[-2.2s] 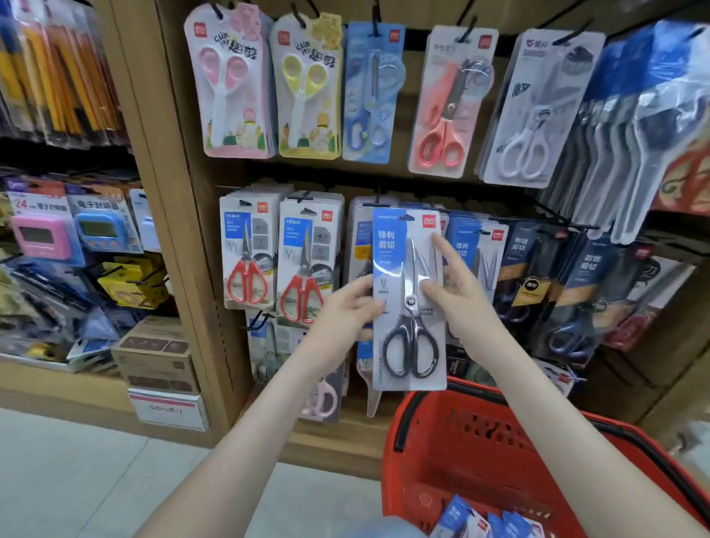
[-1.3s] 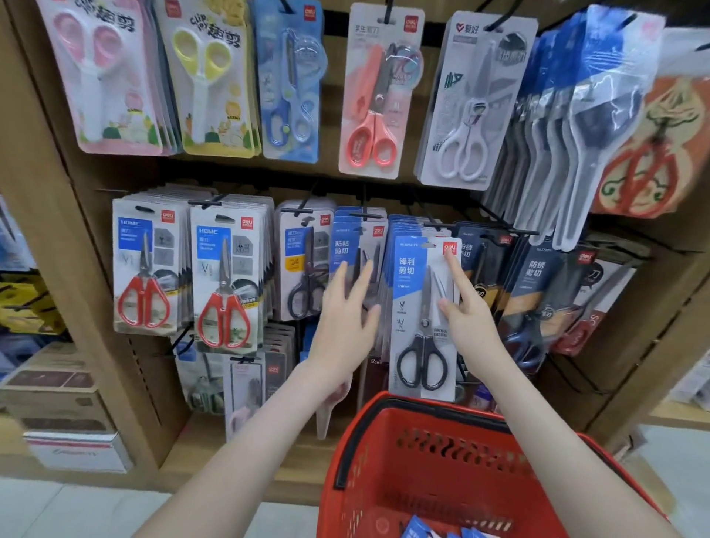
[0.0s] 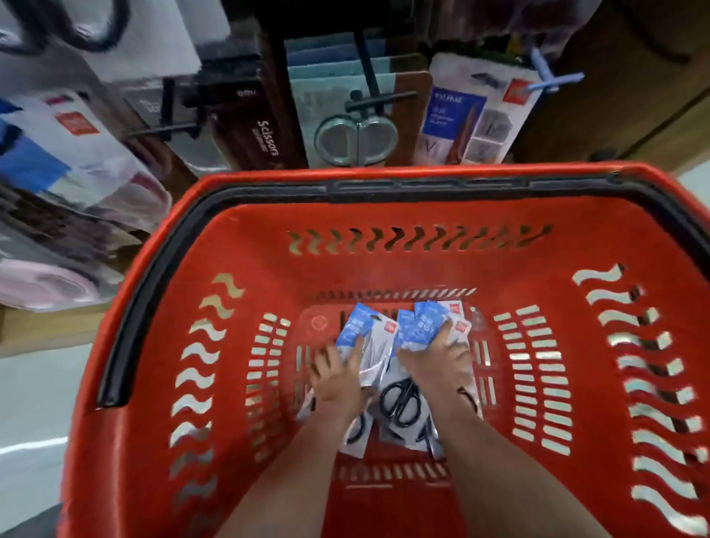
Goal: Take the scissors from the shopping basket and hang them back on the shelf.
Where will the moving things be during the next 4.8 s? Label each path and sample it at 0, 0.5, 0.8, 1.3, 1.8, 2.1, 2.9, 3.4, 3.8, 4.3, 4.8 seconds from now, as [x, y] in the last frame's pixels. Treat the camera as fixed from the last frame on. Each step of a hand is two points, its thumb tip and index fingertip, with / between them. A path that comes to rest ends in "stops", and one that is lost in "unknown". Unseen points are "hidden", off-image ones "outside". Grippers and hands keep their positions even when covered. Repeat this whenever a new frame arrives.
black scissors in blue-white pack: [359, 372] [359, 377] [187, 444] hidden hidden hidden hidden hidden hidden hidden hidden
black scissors in blue-grey pack: [410, 372] [443, 370] [479, 464] hidden hidden hidden hidden hidden hidden hidden hidden
left hand: [378, 384]/[355, 331] [393, 380]/[355, 297] [320, 412]/[188, 268] unknown
right hand: [400, 344]/[454, 320] [445, 353]/[471, 284] [464, 370]/[552, 228] unknown

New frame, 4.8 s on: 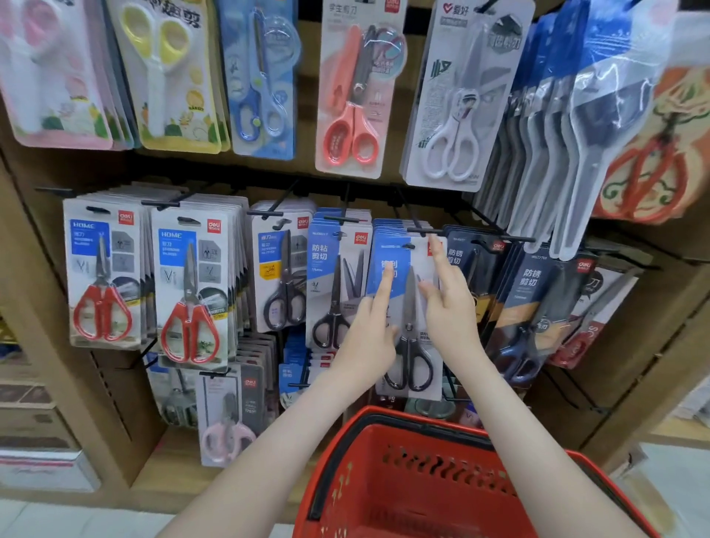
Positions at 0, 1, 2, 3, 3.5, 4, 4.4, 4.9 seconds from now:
black scissors in blue-white pack: [408, 314] [404, 300] stops
bunch of packaged black scissors: hidden outside outside [380, 526] [330, 443] [330, 343] [335, 317] [339, 297]
left hand: [399, 322]/[391, 262] outside outside/[442, 520] [333, 460]/[352, 464] [311, 393]/[326, 368] [308, 306]/[313, 303] [315, 287]/[316, 281] [330, 298]/[321, 260]
right hand: [426, 279]/[437, 232] outside outside/[471, 512] [351, 495]/[440, 410] [331, 411]/[348, 348] [345, 320]/[351, 264] [347, 297]/[354, 248] [345, 320]/[351, 270]

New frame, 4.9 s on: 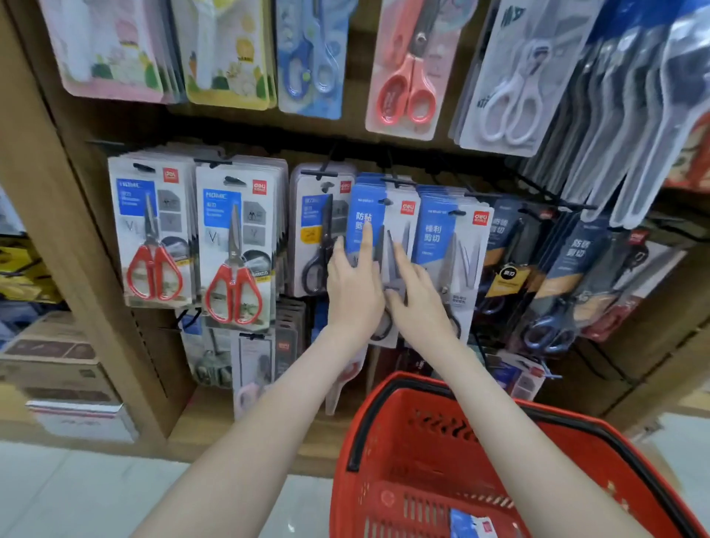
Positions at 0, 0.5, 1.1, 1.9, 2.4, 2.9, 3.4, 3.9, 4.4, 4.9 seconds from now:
bunch of packaged black scissors: [379, 264] [371, 278] [371, 278] [371, 278] [371, 278] [371, 278] [371, 278] [371, 278] [371, 278] hidden
stack of packaged black scissors: [474, 526] [474, 526] outside outside outside [462, 470] [347, 342] [374, 282] [399, 286] [381, 279]
left hand: [373, 264]/[364, 225] [469, 488]/[476, 436] outside/[460, 536] outside/[452, 520] [471, 511]/[476, 501] [434, 410]/[444, 414] [332, 278]/[323, 257] [369, 235]/[355, 193] [354, 252]/[337, 231] [367, 245]/[358, 230]
right hand: [388, 287]/[396, 236] [498, 502]/[509, 466] outside outside [497, 513]/[487, 505] [472, 406]/[459, 397] [369, 267]/[358, 258] [396, 213]/[390, 218] [414, 220]/[406, 221] [405, 214]/[401, 220]

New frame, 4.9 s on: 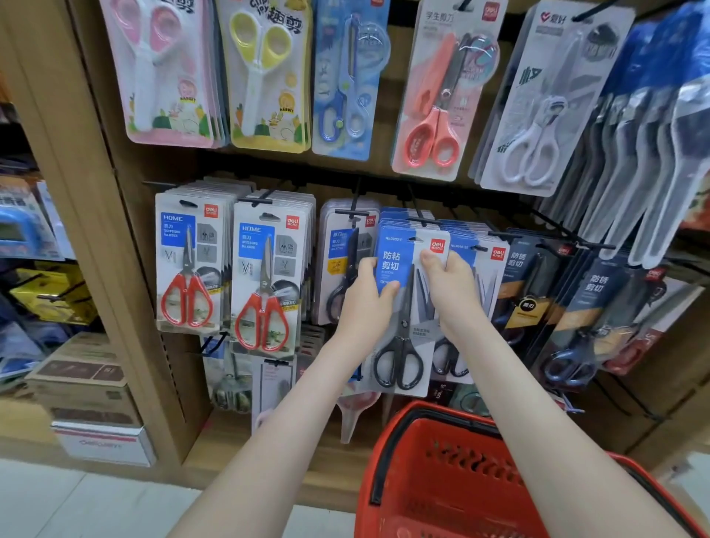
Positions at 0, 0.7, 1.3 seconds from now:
stack of packaged black scissors: [406, 311] [407, 313] [402, 296]
left hand: [393, 278]/[383, 263] [393, 276]/[382, 260] [386, 275]/[369, 232]
right hand: [429, 248]/[424, 254] [429, 245]/[425, 256] [448, 281]/[486, 246]

